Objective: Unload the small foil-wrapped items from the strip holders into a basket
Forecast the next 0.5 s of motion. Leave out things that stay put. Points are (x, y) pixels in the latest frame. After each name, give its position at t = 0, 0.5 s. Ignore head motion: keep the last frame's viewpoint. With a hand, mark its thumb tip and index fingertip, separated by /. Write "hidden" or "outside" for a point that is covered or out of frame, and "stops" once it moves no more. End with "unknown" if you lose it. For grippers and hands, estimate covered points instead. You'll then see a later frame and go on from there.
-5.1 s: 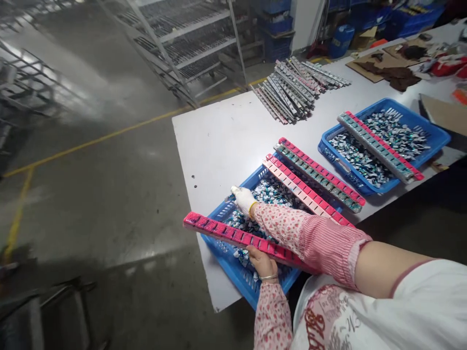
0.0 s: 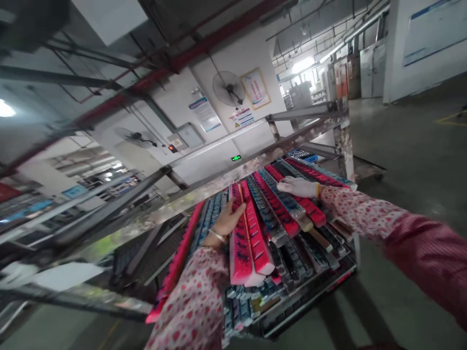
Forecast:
left hand: (245, 201)/(241, 195) (269, 277)/(247, 252)
right hand: (278, 190)/(280, 187) (283, 243)/(269, 219)

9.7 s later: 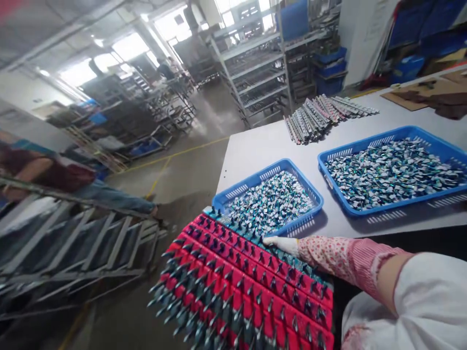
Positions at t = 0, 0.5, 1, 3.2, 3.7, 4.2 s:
batch of loaded strip holders: (248, 287) (249, 209) (246, 198) (250, 181) stops
right hand: (263, 244)/(259, 249) (270, 192)/(268, 195) (277, 195)/(271, 203) (282, 190)/(279, 198) unknown

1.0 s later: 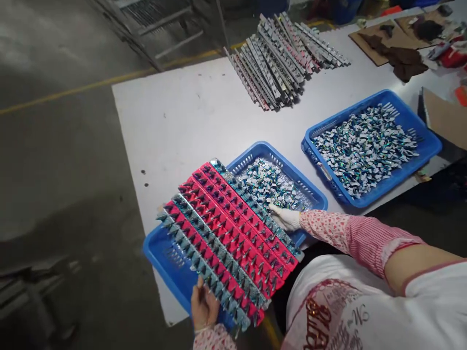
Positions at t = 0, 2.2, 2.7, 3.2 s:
batch of loaded strip holders: (230, 243) (240, 228) stops
right hand: (267, 206)/(261, 218) (285, 208)/(279, 219) unknown

